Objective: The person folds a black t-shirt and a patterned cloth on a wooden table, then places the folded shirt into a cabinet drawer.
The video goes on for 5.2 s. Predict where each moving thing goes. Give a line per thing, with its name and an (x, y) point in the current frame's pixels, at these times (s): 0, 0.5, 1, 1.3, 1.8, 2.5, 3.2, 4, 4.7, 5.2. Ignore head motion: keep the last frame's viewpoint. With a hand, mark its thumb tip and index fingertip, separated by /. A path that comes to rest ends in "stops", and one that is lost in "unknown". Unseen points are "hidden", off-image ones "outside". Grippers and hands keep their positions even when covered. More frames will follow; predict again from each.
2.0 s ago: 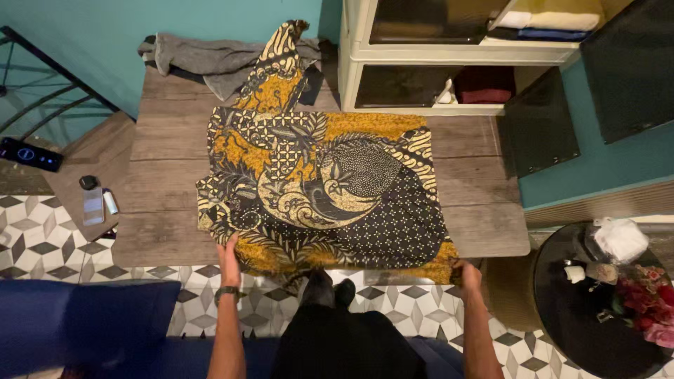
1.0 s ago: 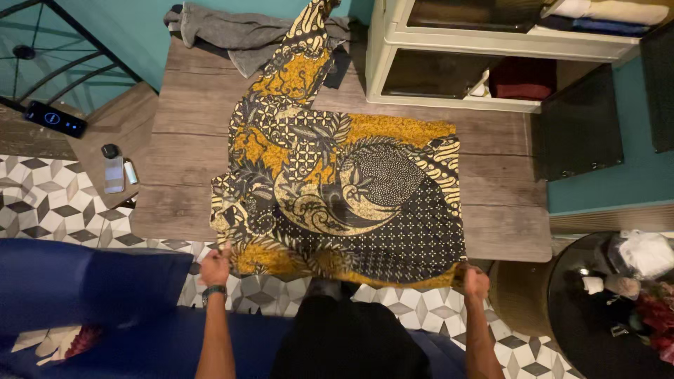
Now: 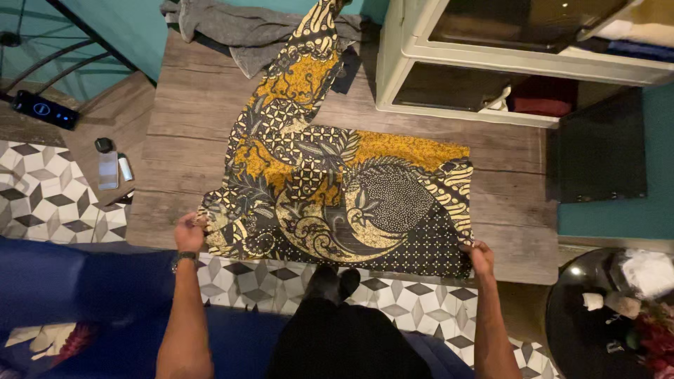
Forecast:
black and yellow batik shirt: (333, 196) (333, 196) (328, 201) (326, 205) (326, 195) (315, 204) (321, 200) (334, 212) (333, 192) (333, 191)
left hand: (205, 205)/(196, 206) (214, 195)/(209, 198) (212, 196)/(202, 193) (196, 237)/(189, 238) (236, 257)/(224, 260) (230, 252)/(220, 256) (259, 219)/(250, 205) (283, 162)/(279, 144) (306, 134)/(295, 115) (308, 145)/(300, 127)
right hand: (459, 239)/(462, 235) (460, 229)/(481, 226) (435, 226)/(449, 211) (399, 205)/(403, 190) (241, 207)/(225, 188) (235, 213)/(232, 200) (332, 183)/(341, 163) (448, 166)/(455, 168) (425, 155)/(442, 143) (472, 190)/(470, 165)

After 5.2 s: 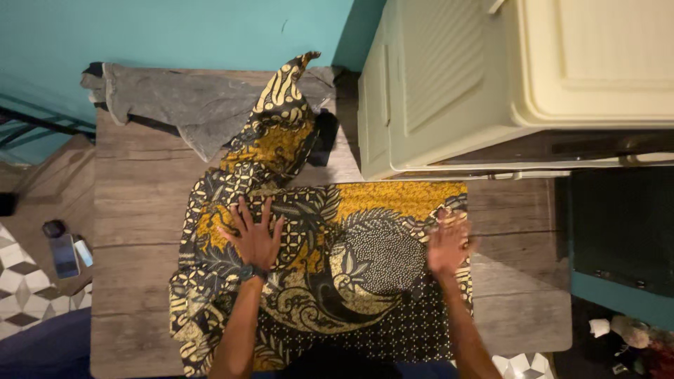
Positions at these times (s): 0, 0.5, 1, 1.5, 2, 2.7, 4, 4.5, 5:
black and yellow batik shirt: (319, 261) (323, 259) (322, 254) (321, 259) (320, 254) (321, 259) (321, 264) (323, 256) (324, 247)
left hand: (281, 219)/(268, 198) (283, 228)/(269, 205) (266, 246)/(258, 231) (229, 287)/(207, 283) (220, 284)/(195, 275) (212, 288)/(206, 278) (262, 236)/(249, 219) (271, 210)/(261, 189) (272, 195)/(262, 175)
right hand: (471, 239)/(467, 212) (418, 247)/(432, 225) (459, 278)/(471, 273) (463, 273)/(467, 274) (454, 274)/(466, 275) (480, 278)/(467, 275) (435, 224)/(450, 206) (423, 204)/(440, 186) (427, 198)/(443, 180)

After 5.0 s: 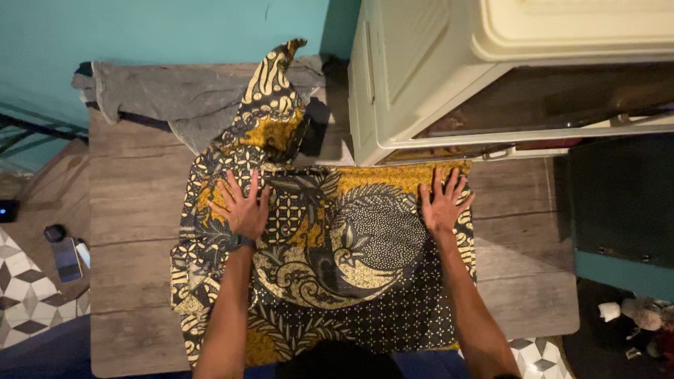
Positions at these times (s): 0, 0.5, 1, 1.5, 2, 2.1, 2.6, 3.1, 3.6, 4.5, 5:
black and yellow batik shirt: (321, 242) (323, 240) (323, 252) (326, 252) (326, 264) (328, 265) (328, 262) (325, 271) (314, 244) (313, 234) (322, 241)
left hand: (267, 192)/(256, 172) (263, 213)/(253, 193) (197, 360)/(179, 358) (215, 372)/(214, 366) outside outside outside outside (187, 257)/(196, 262) (228, 308)/(206, 322) (183, 202)/(205, 189)
right hand: (422, 190)/(438, 171) (423, 205)/(439, 184) (472, 327)/(496, 326) (470, 337)/(466, 332) (471, 346)/(471, 338) (471, 345)/(473, 338) (462, 366)/(473, 352) (496, 350)/(491, 342) (472, 244)/(471, 239) (459, 235)/(460, 234) (466, 238)/(463, 234)

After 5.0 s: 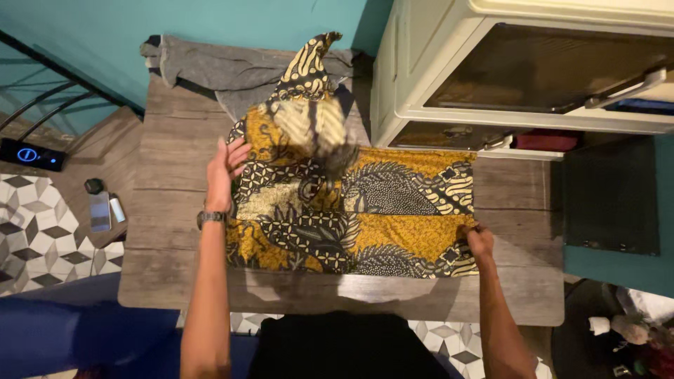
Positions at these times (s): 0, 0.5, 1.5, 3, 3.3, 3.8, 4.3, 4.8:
black and yellow batik shirt: (335, 205) (334, 201) (338, 202) (335, 204) (334, 205) (332, 200) (325, 197) (313, 195)
left hand: (225, 148)/(242, 144) (239, 199)/(230, 207) (211, 224)/(207, 223) (228, 220)/(217, 212) (250, 195)/(238, 195) (250, 205)/(238, 195) (270, 236)/(247, 223) (265, 245)/(252, 231)
right hand: (465, 223)/(462, 221) (464, 216)/(466, 220) (471, 233)/(482, 230) (457, 219)/(459, 208) (453, 218)/(458, 213) (416, 210)/(416, 197) (340, 86)/(334, 62) (342, 100)/(345, 95)

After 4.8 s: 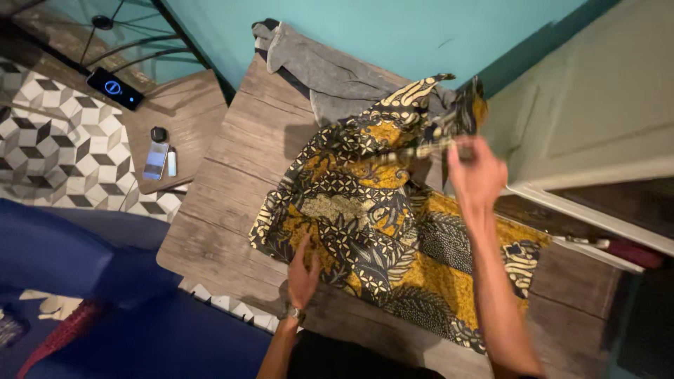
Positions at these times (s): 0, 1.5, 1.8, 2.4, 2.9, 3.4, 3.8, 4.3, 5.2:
black and yellow batik shirt: (384, 226) (391, 229) (394, 234) (388, 229) (387, 235) (389, 236) (388, 232) (386, 237) (380, 243)
left hand: (314, 252)/(305, 233) (284, 239)/(288, 238) (302, 259)/(296, 246) (359, 255)/(364, 235) (319, 251)/(320, 229) (311, 223)/(309, 206) (320, 149)/(315, 126) (323, 139)/(313, 141) (283, 163)/(279, 158)
right hand: (456, 149)/(461, 144) (510, 323)/(518, 327) (483, 318)/(504, 311) (460, 299)/(479, 285) (461, 302)/(478, 289) (502, 269)/(512, 252) (467, 222)/(465, 201) (448, 213)/(445, 192) (551, 302)/(555, 299)

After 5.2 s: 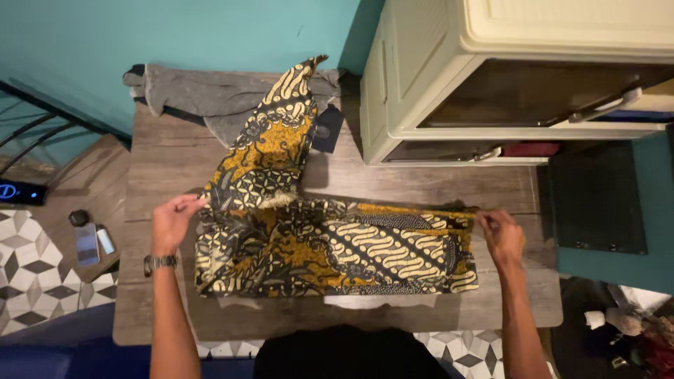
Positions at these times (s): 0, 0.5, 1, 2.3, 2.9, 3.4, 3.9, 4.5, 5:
black and yellow batik shirt: (321, 234) (322, 254) (320, 253) (330, 243) (330, 247) (341, 246) (332, 255) (342, 247) (349, 238)
left hand: (202, 202)/(197, 199) (216, 278)/(218, 273) (212, 275)/(213, 269) (242, 205)/(237, 200) (283, 157)/(279, 156) (312, 264)/(316, 244) (290, 286)/(297, 267) (249, 254)/(261, 253) (245, 217)/(242, 214)
right hand: (479, 217)/(482, 213) (466, 279)/(461, 272) (464, 283)/(456, 277) (383, 236)/(385, 219) (343, 213)/(340, 195) (348, 222)/(334, 217) outside/(289, 374) (432, 248)/(434, 224) (466, 230)/(463, 227)

